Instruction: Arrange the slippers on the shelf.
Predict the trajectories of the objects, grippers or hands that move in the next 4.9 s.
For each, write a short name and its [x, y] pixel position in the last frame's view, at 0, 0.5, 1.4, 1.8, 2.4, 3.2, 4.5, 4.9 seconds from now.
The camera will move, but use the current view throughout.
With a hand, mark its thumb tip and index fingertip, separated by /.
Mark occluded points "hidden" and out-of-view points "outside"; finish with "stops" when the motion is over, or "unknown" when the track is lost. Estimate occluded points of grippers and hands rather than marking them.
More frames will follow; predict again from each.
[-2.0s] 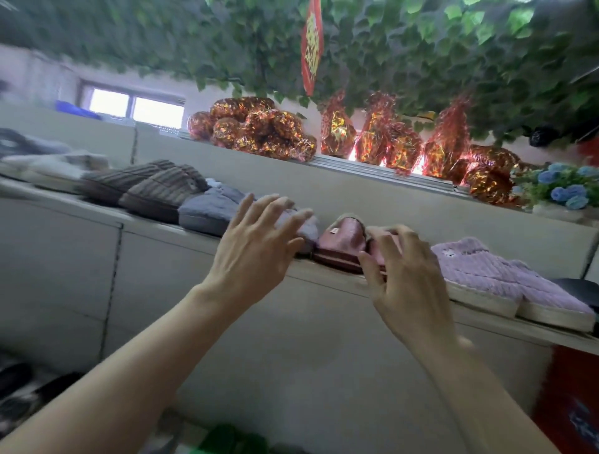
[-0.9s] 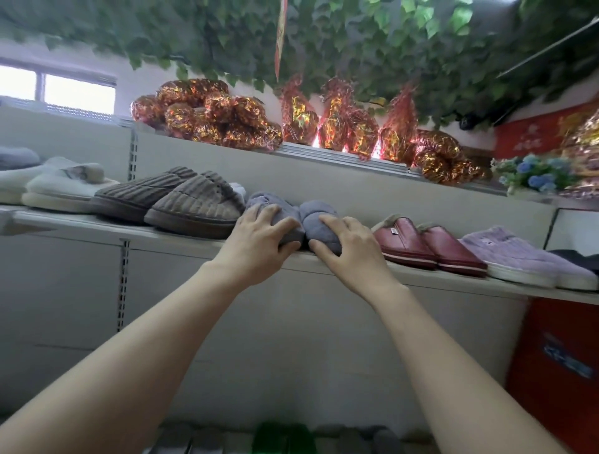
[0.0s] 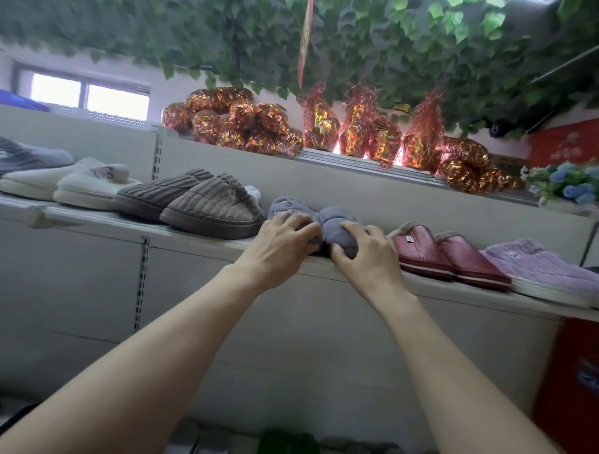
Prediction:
blue plush slipper: [295, 220] [307, 221] [205, 202] [205, 202] [205, 202] [269, 210] [192, 207] [192, 207]
blue plush slipper: [340, 229] [355, 230] [352, 236] [352, 236] [352, 236] [327, 224] [123, 190] [123, 190]
brown ribbed slipper: [157, 195] [157, 195] [188, 195] [168, 193] stops
brown ribbed slipper: [213, 207] [213, 207] [233, 204] [215, 203] [226, 204] stops
white plush slipper: [39, 179] [39, 179] [39, 179] [39, 179] [39, 179] [39, 179] [52, 176] [60, 173]
left hand: [315, 243]/[316, 239] [324, 248]/[325, 239] [174, 216]/[186, 194] [156, 216]/[166, 194] [204, 229]/[213, 211] [298, 243]/[308, 233] outside/[8, 168] [11, 188]/[33, 177]
right hand: [335, 247]/[343, 225] [346, 250]/[354, 230] [190, 221]/[215, 197] [182, 221]/[198, 197] [247, 214]/[261, 192] [328, 243]/[345, 225] [25, 188]/[62, 171] [45, 190]/[75, 174]

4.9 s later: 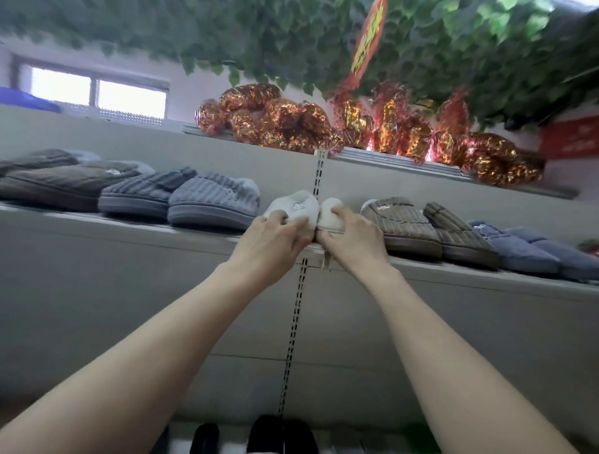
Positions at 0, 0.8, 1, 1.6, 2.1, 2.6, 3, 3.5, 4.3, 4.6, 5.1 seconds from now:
white plush slipper: [330, 215] [344, 220] [344, 220] [344, 220] [344, 220] [344, 220] [344, 220] [344, 220] [344, 220] [344, 220] hidden
blue ribbed slipper: [142, 195] [142, 195] [160, 192] [142, 189] [115, 187] stops
brown fleece-lined slipper: [33, 164] [33, 164] [33, 164] [33, 164] [33, 164] [39, 169] [40, 169] [57, 176] [57, 176] [41, 169] outside
brown fleece-lined slipper: [66, 184] [66, 184] [66, 184] [66, 184] [66, 184] [25, 168] outside outside outside outside [20, 168]
left hand: [308, 236]/[304, 220] [167, 209]/[168, 177] [136, 220]/[148, 197] [128, 224]/[155, 206] [19, 187]/[21, 149] outside outside outside outside outside outside
right hand: [322, 234]/[330, 214] [239, 223]/[243, 188] [175, 217]/[189, 200] [177, 218]/[194, 207] [78, 182]/[92, 160] outside/[27, 177] outside/[29, 173] outside outside outside/[51, 170] outside/[20, 169]

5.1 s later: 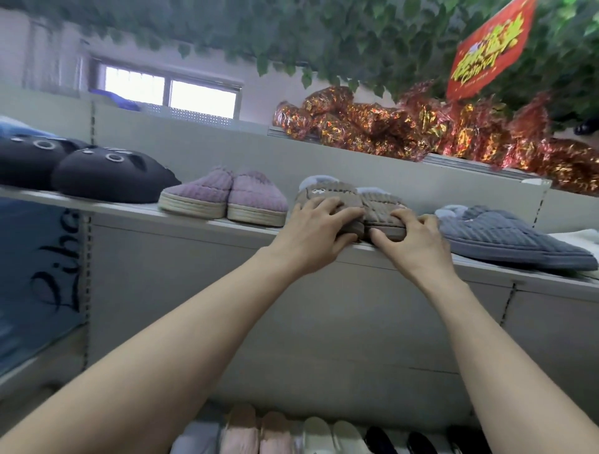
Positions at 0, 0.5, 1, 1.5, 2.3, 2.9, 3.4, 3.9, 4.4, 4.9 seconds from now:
black cat-face slipper: [30, 162] [30, 162] [68, 164] [58, 163] hidden hidden hidden hidden hidden hidden
mint green slide: [100, 448] [100, 448] [100, 448] [100, 448] [100, 448] outside stops
gray Super slide: [150, 444] [150, 444] [150, 444] [150, 444] [150, 444] [150, 444] [150, 444] outside outside outside
gray Super slide: [193, 446] [193, 446] [193, 446] [193, 446] [193, 446] [193, 446] [193, 446] outside outside outside
pink ruched slide: [241, 431] [241, 431] [241, 431] [241, 431] [241, 431] [241, 431] [241, 431] [241, 431] [241, 431] outside
pink ruched slide: [277, 434] [277, 434] [277, 434] [277, 434] [277, 434] [277, 434] [277, 434] [277, 434] [277, 434] outside
left hand: [355, 237]/[355, 214] [58, 179]/[52, 136] [34, 171]/[47, 146] [20, 195]/[39, 170] outside outside outside outside outside/[206, 442] outside/[244, 443]
right hand: [373, 231]/[391, 216] [125, 199]/[130, 165] [62, 177]/[103, 151] [73, 195]/[105, 165] outside outside/[70, 443] outside/[176, 452] outside outside/[269, 446] outside/[271, 439]

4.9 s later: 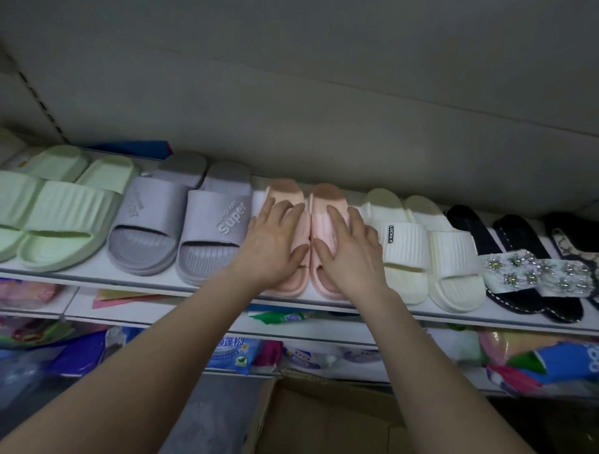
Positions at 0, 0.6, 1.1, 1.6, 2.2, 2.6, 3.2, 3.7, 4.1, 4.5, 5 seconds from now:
cream ribbed slide: [398, 245] [398, 245] [398, 245] [400, 255] [392, 256] [392, 256] [392, 256] [403, 248] [387, 245] stops
cream ribbed slide: [447, 255] [447, 255] [447, 255] [441, 256] [461, 264] [461, 264] [461, 264] [461, 262] [467, 265] stops
black slide with beige Smile strap: [576, 248] [576, 248] [576, 248] [576, 248] [576, 248] [576, 248] [576, 248] [576, 248] [576, 248] [589, 272] [580, 274]
left hand: [304, 245]/[295, 207] [304, 246]/[296, 210] [344, 246]/[343, 207] [411, 280]/[412, 232] [486, 284]/[504, 235] [524, 291]/[522, 249] [480, 284]/[468, 241] [442, 274]/[425, 228] [488, 278]/[481, 246] outside outside
right hand: [318, 238]/[333, 205] [315, 240]/[333, 209] [406, 247]/[424, 212] [440, 263]/[448, 229] [560, 288]/[577, 257] [563, 294]/[573, 257] [534, 291]/[552, 248] [465, 281]/[466, 234] [568, 293]/[562, 259] outside outside

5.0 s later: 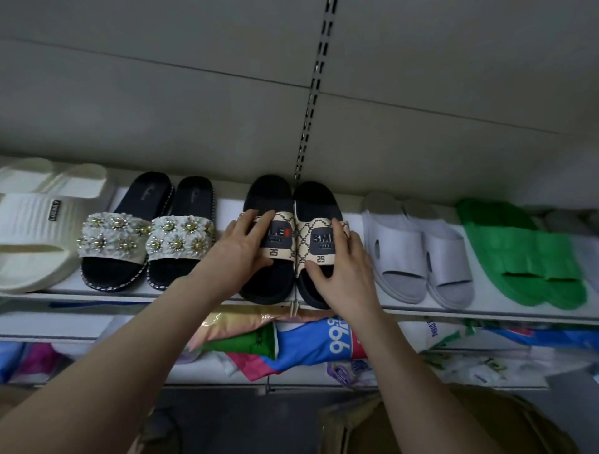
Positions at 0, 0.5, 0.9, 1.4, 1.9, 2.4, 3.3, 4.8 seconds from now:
bright green slide: [504, 251] [504, 251] [504, 251] [504, 251] [505, 253] [511, 258] [537, 263] hidden
bright green slide: [552, 257] [552, 257] [552, 257] [552, 257] [540, 256] [535, 262] [517, 256] [517, 256]
gray ridged slide: [578, 243] [578, 243] [578, 243] [578, 243] [578, 243] [578, 243] [595, 269] outside
left hand: [269, 260]/[269, 209] [368, 261]/[379, 223] [404, 291]/[408, 236] [433, 284]/[433, 235] [526, 281]/[517, 229] [523, 284]/[514, 237] outside outside
right hand: [308, 259]/[336, 216] [437, 270]/[470, 247] [431, 286]/[464, 247] [486, 285]/[506, 249] [549, 260]/[565, 231] [553, 268]/[572, 234] outside outside

